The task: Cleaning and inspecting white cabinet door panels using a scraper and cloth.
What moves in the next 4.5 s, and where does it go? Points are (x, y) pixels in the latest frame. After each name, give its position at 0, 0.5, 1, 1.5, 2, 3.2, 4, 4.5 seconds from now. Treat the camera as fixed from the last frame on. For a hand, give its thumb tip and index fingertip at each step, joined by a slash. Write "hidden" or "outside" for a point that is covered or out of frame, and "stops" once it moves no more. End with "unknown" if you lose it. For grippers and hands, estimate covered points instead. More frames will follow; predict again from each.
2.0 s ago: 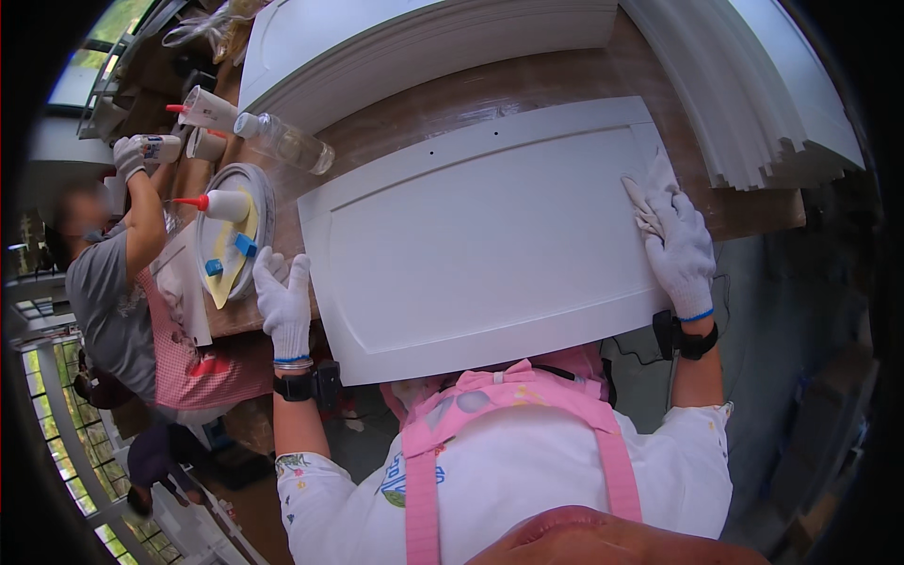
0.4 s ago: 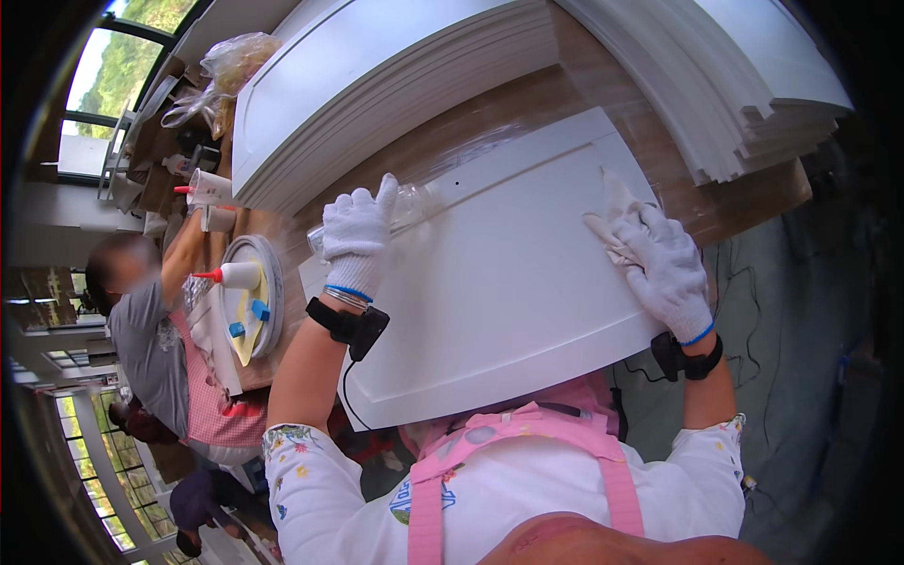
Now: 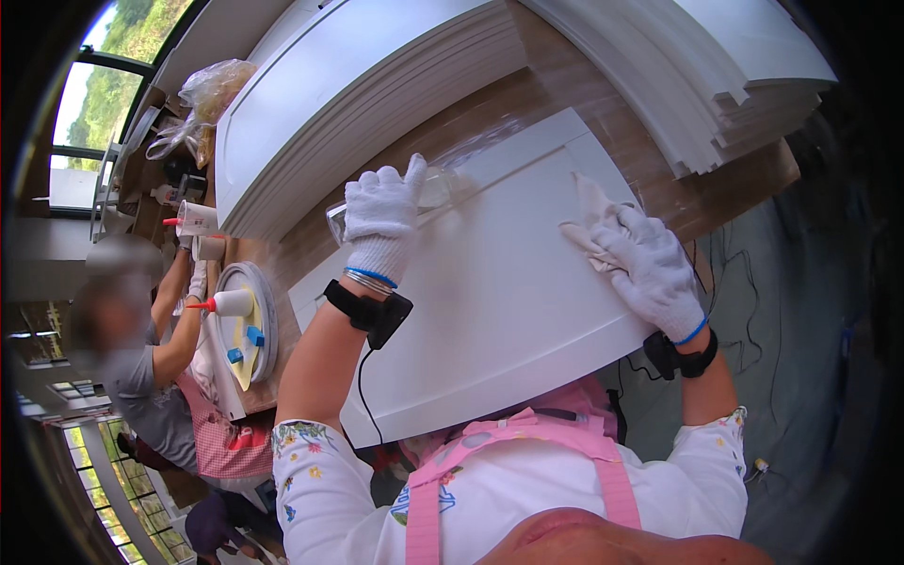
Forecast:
clear plastic bottle: (400, 203) (383, 207) (340, 239) (434, 162) (438, 163) (259, 247) stops
off-white cloth: (593, 223) (593, 226) (595, 224) (594, 225) (596, 227) (602, 219) (565, 103) (570, 103)
left hand: (402, 196)/(412, 156) (389, 200)/(397, 163) (338, 233)/(343, 196) (441, 158)/(448, 116) (443, 160)/(454, 118) (302, 272)/(270, 268) (330, 316)/(312, 298) (328, 318)/(312, 300)
right hand: (615, 267)/(601, 230) (619, 269)/(602, 232) (622, 268)/(602, 232) (611, 268)/(600, 234) (616, 270)/(603, 235) (610, 250)/(609, 221) (564, 119)/(574, 105) (571, 124)/(579, 108)

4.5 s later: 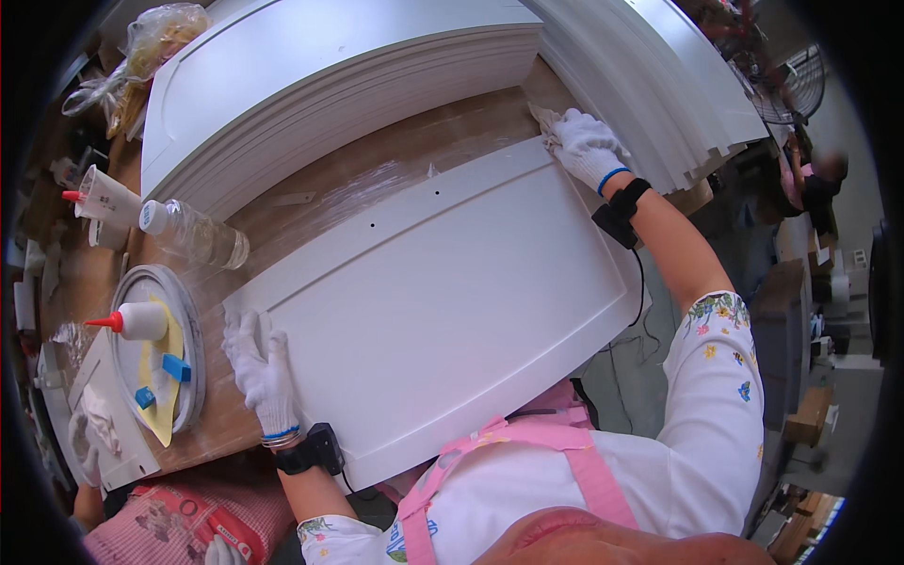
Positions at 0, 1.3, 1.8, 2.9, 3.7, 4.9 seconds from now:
off-white cloth: (549, 127) (498, 158) (508, 151) (539, 118) (580, 163) (516, 140)
right hand: (549, 145)/(554, 133) (485, 179)/(491, 168) (505, 168)/(512, 157) (530, 132)/(536, 120) (573, 182)/(574, 158) (523, 161)/(529, 152)

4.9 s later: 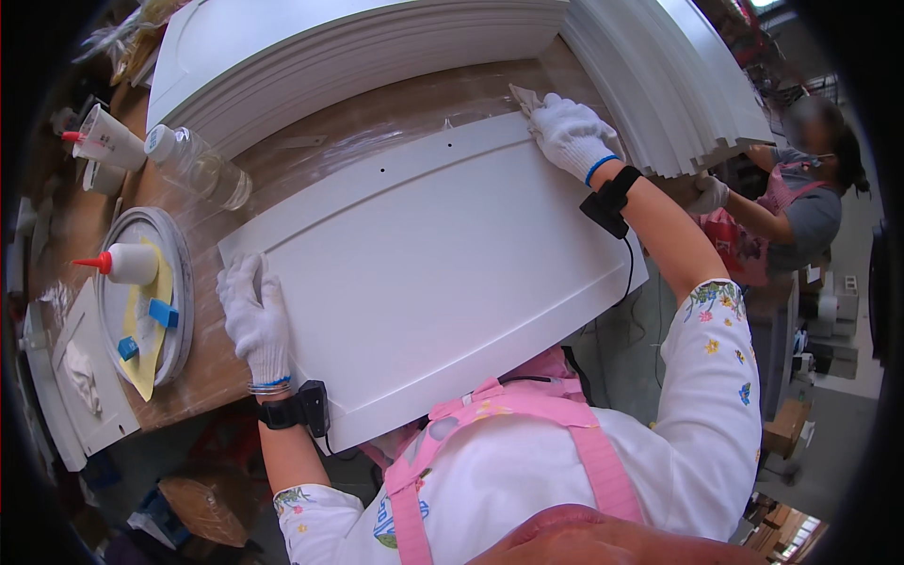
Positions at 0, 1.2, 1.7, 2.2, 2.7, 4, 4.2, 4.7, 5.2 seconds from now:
off-white cloth: (530, 107) (477, 117) (491, 111) (499, 112) (433, 126) (412, 135) (415, 135) (487, 112) (328, 161)
right hand: (534, 129)/(540, 121) (506, 142)/(505, 125) (513, 138)/(511, 124) (516, 138)/(516, 124) (460, 147)/(460, 132) (429, 154)/(435, 139) (430, 156)/(436, 143) (473, 129)/(484, 115) (338, 185)/(342, 167)

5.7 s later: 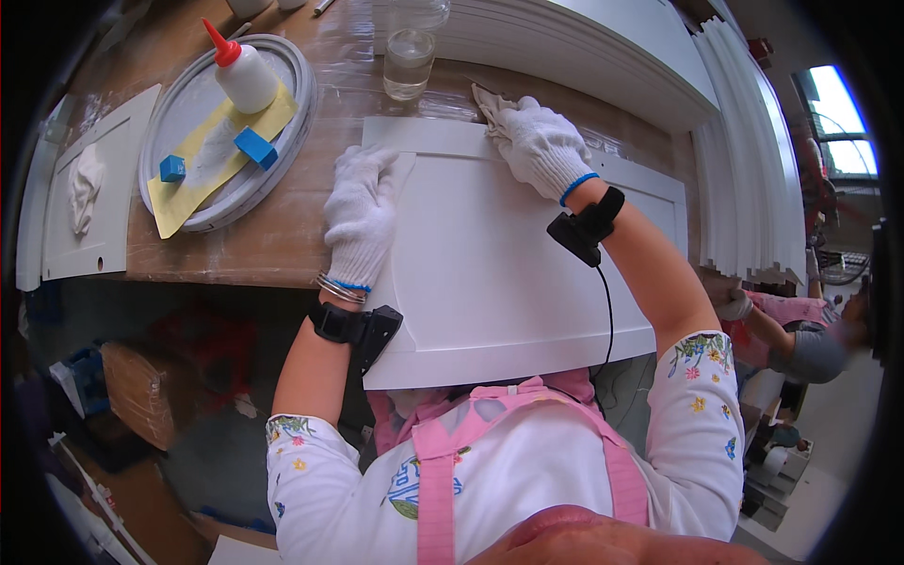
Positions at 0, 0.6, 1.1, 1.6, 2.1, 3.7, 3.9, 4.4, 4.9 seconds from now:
off-white cloth: (493, 109) (437, 112) (398, 126) (384, 113) (384, 108) (349, 226) (360, 198) (350, 224) (431, 326)
white cabinet door panel: (520, 254) (520, 254) (520, 254) (520, 254) (525, 233) (519, 234) (524, 233) (514, 233) (508, 225)
left hand: (382, 180)/(389, 153) (369, 178)/(366, 140) (363, 177)/(355, 135) (347, 273)/(321, 232) (339, 339)/(387, 323) (371, 362)/(383, 333) (375, 360)/(386, 333) (328, 355)/(371, 330) (307, 355)/(362, 332)
right hand: (498, 136)/(502, 125) (449, 136)/(455, 121) (405, 131)/(412, 118) (392, 139)/(399, 120) (384, 128)/(395, 114) (369, 254)/(371, 234) (374, 238)/(373, 220) (360, 260)/(345, 235) (470, 358)/(450, 340)

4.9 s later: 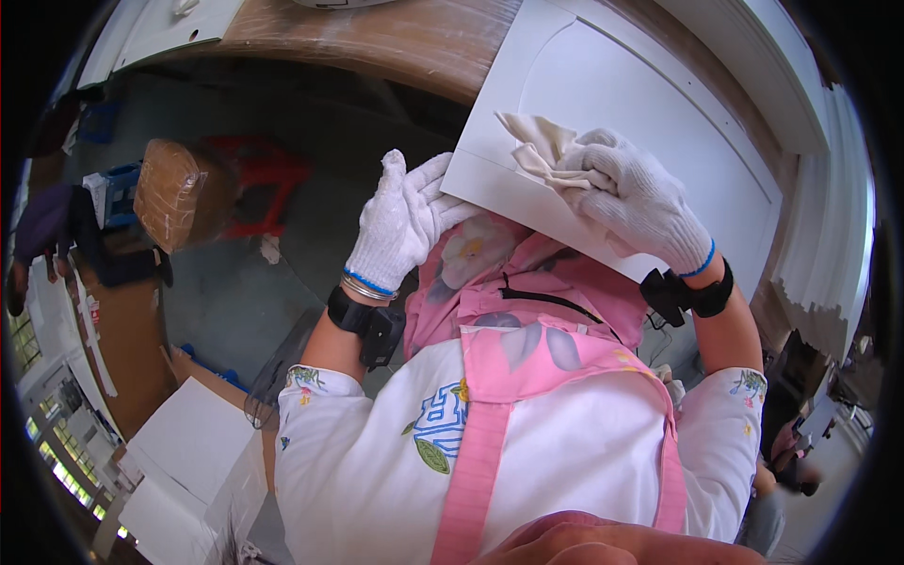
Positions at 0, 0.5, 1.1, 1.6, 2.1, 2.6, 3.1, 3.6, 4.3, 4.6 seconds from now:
off-white cloth: (548, 153) (437, 159) (443, 150) (477, 128) (459, 158) (555, 77) (571, 89) (571, 177) (549, 182) (708, 272)
white cabinet door panel: (629, 134) (621, 133) (622, 128) (630, 131) (628, 146) (628, 142) (635, 141) (644, 151) (652, 158) (660, 169)
left hand: (388, 149)/(454, 158) (374, 153)/(451, 151) (387, 148)/(465, 151) (390, 145)/(473, 155) (390, 145)/(469, 150) (402, 145)/(459, 157) (440, 162)/(453, 157) (462, 143)/(475, 153) (462, 140)/(476, 151) (469, 136)/(474, 145)
right hand: (575, 204)/(560, 179) (469, 200)/(461, 172) (469, 187)/(459, 164) (498, 157)/(499, 145) (476, 200)/(470, 182) (562, 102)/(564, 91) (575, 114)/(577, 107) (562, 214)/(573, 203) (562, 223)/(572, 215) (682, 280)/(690, 269)

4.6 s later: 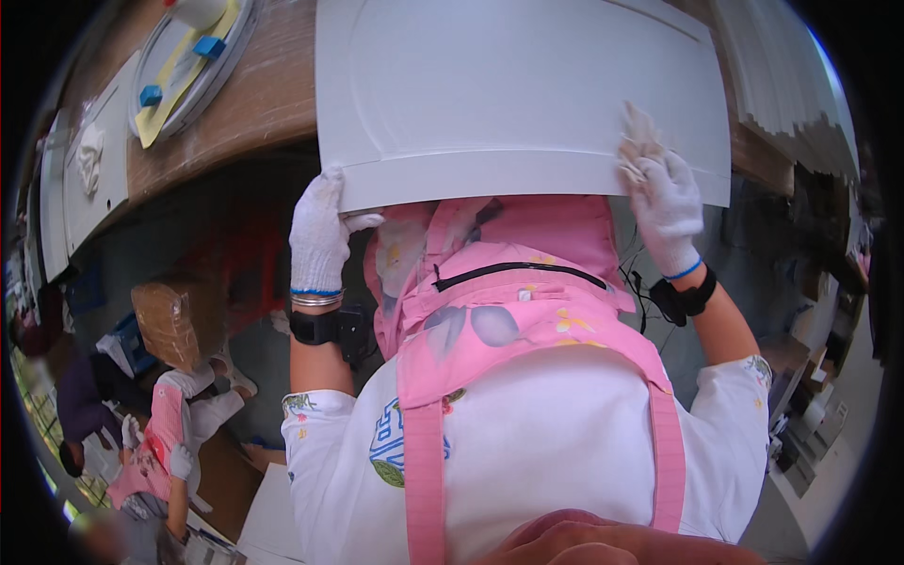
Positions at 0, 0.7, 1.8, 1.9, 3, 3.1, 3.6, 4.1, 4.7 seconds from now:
off-white cloth: (638, 148) (757, 208) (472, 118) (450, 116) outside stops
white cabinet door panel: (520, 78) (575, 91) (554, 75) (552, 75) (495, 90) stops
long blue block: (209, 47) (209, 47) (209, 47) (209, 47) (209, 47) (209, 47) (219, 24) (212, 17) (213, 32)
left hand: (332, 167)/(350, 167) (321, 166)/(332, 170) (325, 158)/(326, 173) (326, 158)/(331, 170) (276, 100)/(279, 107) (277, 78)/(274, 84) (283, 71)/(283, 84) stops
right hand: (616, 172)/(617, 156) (754, 216)/(758, 215) (449, 185)/(423, 148) (435, 178)/(405, 142) (273, 9)/outside (247, 45)/(227, 31) (228, 17)/(224, 12) (220, 6)/(207, 25) (210, 31)/(221, 9)

